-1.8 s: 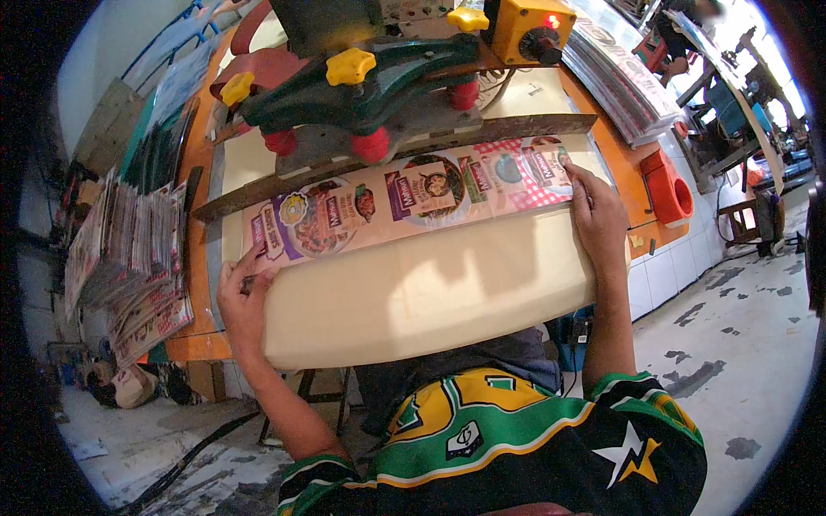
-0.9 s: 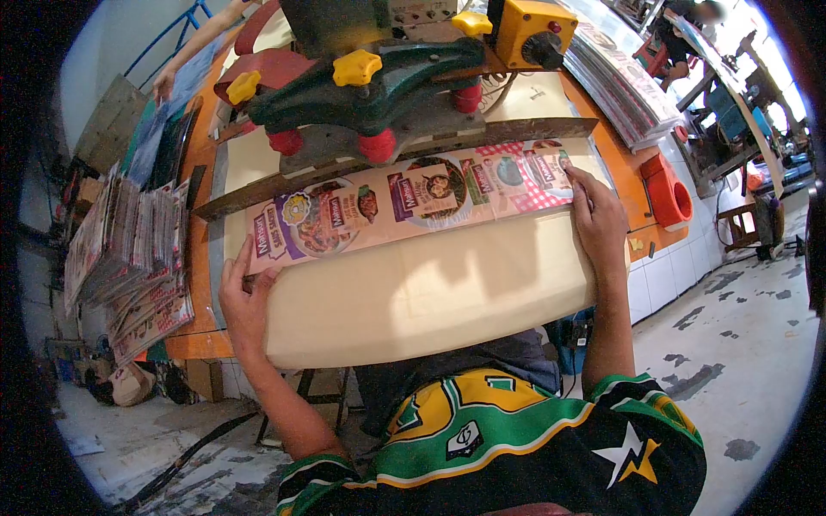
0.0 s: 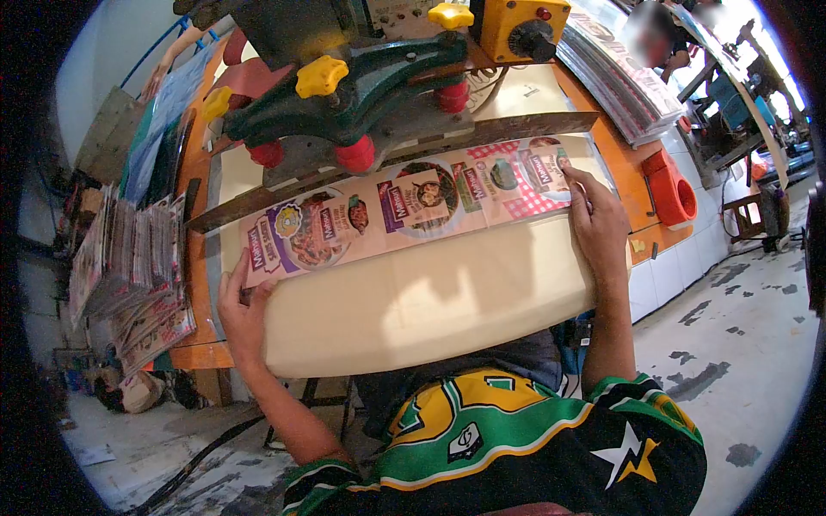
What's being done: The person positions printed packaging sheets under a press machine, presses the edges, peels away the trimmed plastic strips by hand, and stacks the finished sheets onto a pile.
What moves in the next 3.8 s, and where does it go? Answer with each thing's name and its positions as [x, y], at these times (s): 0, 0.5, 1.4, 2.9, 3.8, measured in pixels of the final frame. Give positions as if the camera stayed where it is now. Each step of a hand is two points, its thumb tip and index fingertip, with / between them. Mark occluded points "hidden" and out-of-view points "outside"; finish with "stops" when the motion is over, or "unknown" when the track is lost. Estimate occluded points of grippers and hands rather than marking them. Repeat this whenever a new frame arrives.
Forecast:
long printed packaging sheet: [407, 203] [406, 202] [394, 182] [401, 198] [402, 197]
left hand: [274, 278]/[246, 249] [274, 278]/[245, 248] [254, 292]/[192, 254] [265, 287]/[250, 257] [265, 286]/[251, 258]
right hand: [577, 185]/[570, 166] [575, 186]/[570, 167] [553, 219]/[572, 169] [501, 226]/[512, 190] [522, 199]/[525, 178]

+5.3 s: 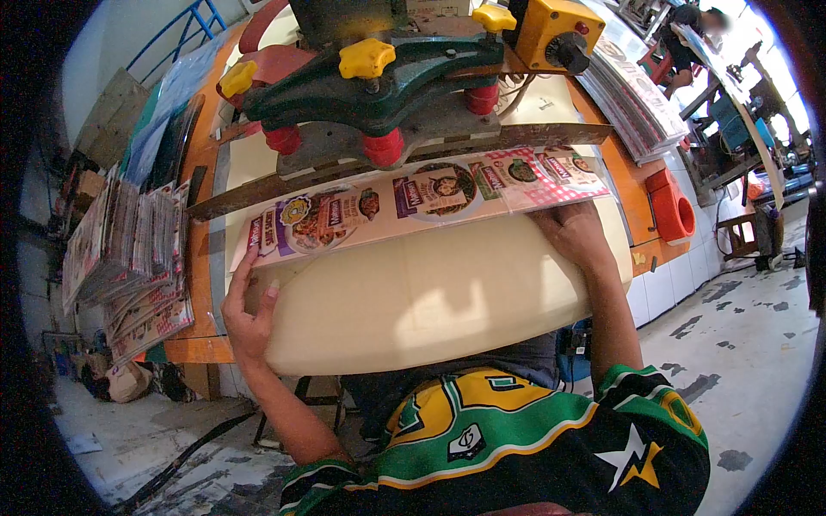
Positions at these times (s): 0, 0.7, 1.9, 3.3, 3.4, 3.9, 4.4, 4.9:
left hand: [274, 284]/[252, 248] [366, 321]/[370, 282] [366, 295]/[337, 229] [353, 269]/[327, 225] stops
right hand: [533, 208]/[537, 184] [532, 214]/[536, 188] [392, 275]/[372, 222] unknown

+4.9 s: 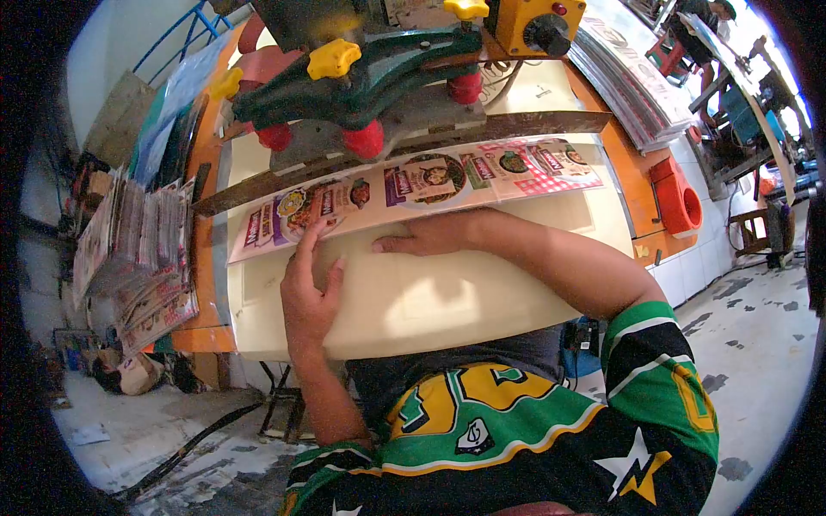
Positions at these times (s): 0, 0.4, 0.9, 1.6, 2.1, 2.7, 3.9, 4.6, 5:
long printed packaging sheet: [413, 182] [412, 182] [412, 188] [406, 197] [372, 215] [353, 243] [383, 271] [394, 259] [404, 251]
left hand: [340, 260]/[317, 219] [340, 260]/[320, 221] [331, 256]/[316, 223] [314, 261]/[308, 240] [274, 282]/[268, 259] [255, 329]/[247, 304] [200, 338]/[180, 327] [199, 336]/[171, 320] [192, 337]/[183, 315]
right hand: [376, 248]/[368, 221] [370, 247]/[361, 228] [377, 245]/[367, 231] [383, 255]/[376, 234] [392, 328]/[347, 285] [473, 364]/[426, 337] [584, 200]/[587, 194] [625, 188]/[620, 166] [624, 188]/[618, 175]

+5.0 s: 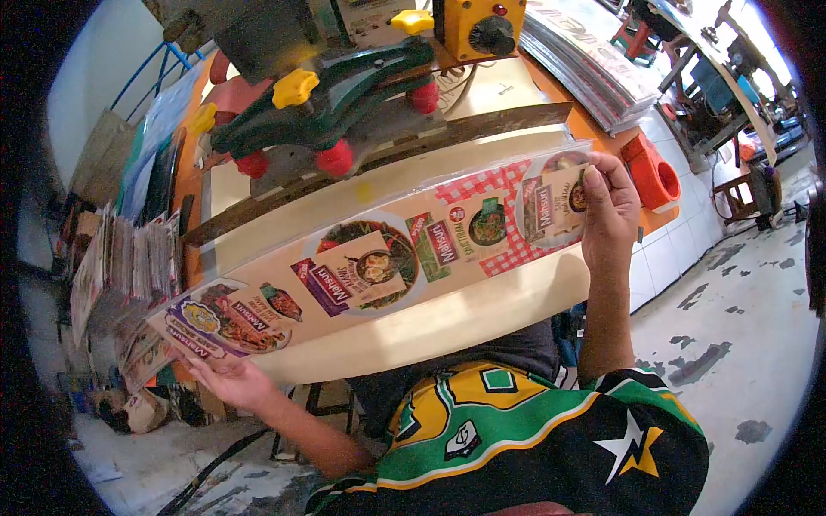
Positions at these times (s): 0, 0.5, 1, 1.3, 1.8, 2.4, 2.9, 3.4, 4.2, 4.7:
long printed packaging sheet: [378, 258] [380, 256] [374, 258] [386, 272] [377, 275] [388, 274] [383, 274] [376, 291] [377, 287] [375, 277]
left hand: [190, 364]/[180, 344] [194, 354]/[180, 340] [189, 352]/[182, 343] [184, 355]/[184, 347] [166, 371]/[177, 363] [176, 354]/[192, 356] [175, 351]/[193, 350] [166, 371]/[178, 366] [173, 365]/[181, 352] [266, 323]/[234, 306]
right hand: [589, 169]/[582, 157] [588, 169]/[582, 160] [584, 171]/[582, 155] [583, 165]/[575, 161] [603, 163]/[594, 165] [592, 165]/[575, 179] [601, 164]/[587, 179] [559, 197]/[554, 207] [513, 234]/[519, 220] [444, 258]/[434, 245]

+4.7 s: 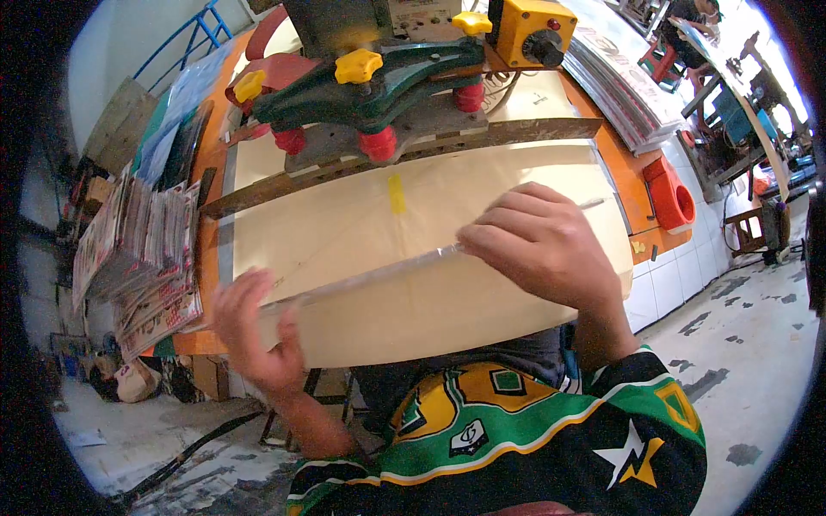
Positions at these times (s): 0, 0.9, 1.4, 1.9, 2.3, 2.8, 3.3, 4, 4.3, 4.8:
long printed packaging sheet: [413, 263] [385, 256] [375, 270] [383, 274] [384, 275] [386, 273] [383, 275] [373, 275] [372, 277] [390, 308]
left hand: [293, 299]/[260, 278] [400, 246]/[394, 225] [508, 225]/[506, 210] [530, 233]/[531, 217] [530, 234]/[534, 215] [533, 232]/[535, 212] [528, 240]/[536, 220] [533, 235]/[542, 220] [500, 225]/[516, 219] [232, 375]/[258, 374]
right hand: [482, 251]/[475, 237] [563, 194]/[572, 158] [502, 234]/[491, 220] [504, 241]/[492, 241] [499, 249]/[491, 248] [498, 252]/[490, 246] [496, 253]/[489, 244] [497, 256]/[486, 250] [492, 257]/[480, 247] [504, 299]/[479, 285]

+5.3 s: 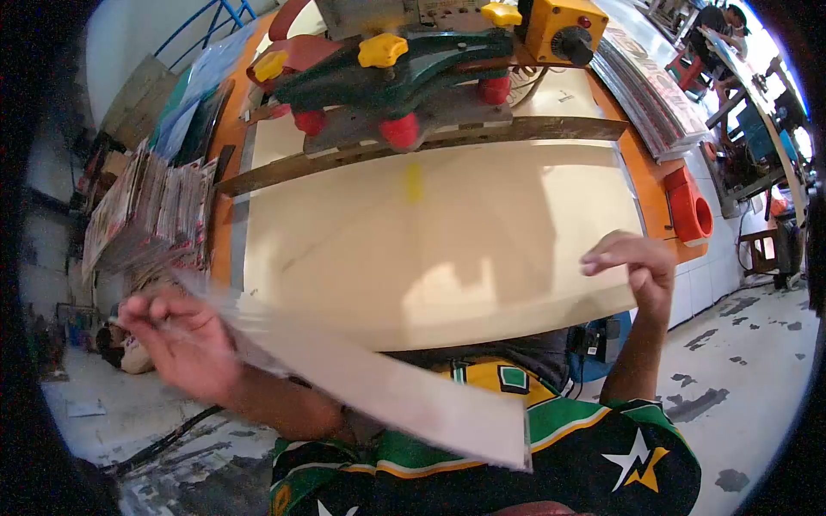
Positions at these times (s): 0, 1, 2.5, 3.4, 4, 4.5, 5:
long printed packaging sheet: [361, 381] [411, 323] [471, 238] [538, 289] [526, 234] [526, 237] [454, 270]
thin clear plastic trim strip: [181, 322] [160, 317] [253, 273] [167, 343] [159, 423] hidden hidden
left hand: [128, 328]/[122, 317] [115, 327]/[114, 305] [243, 275]/[266, 287] [154, 348]/[158, 352] [151, 424]/[148, 413] [180, 327]/[169, 321] [216, 279]/[221, 271]
right hand: [631, 281]/[596, 250] [572, 339]/[527, 310] [693, 231]/[693, 204] [721, 264]/[717, 253] [696, 242]/[691, 217] [693, 247]/[686, 230] [634, 259]/[632, 239]

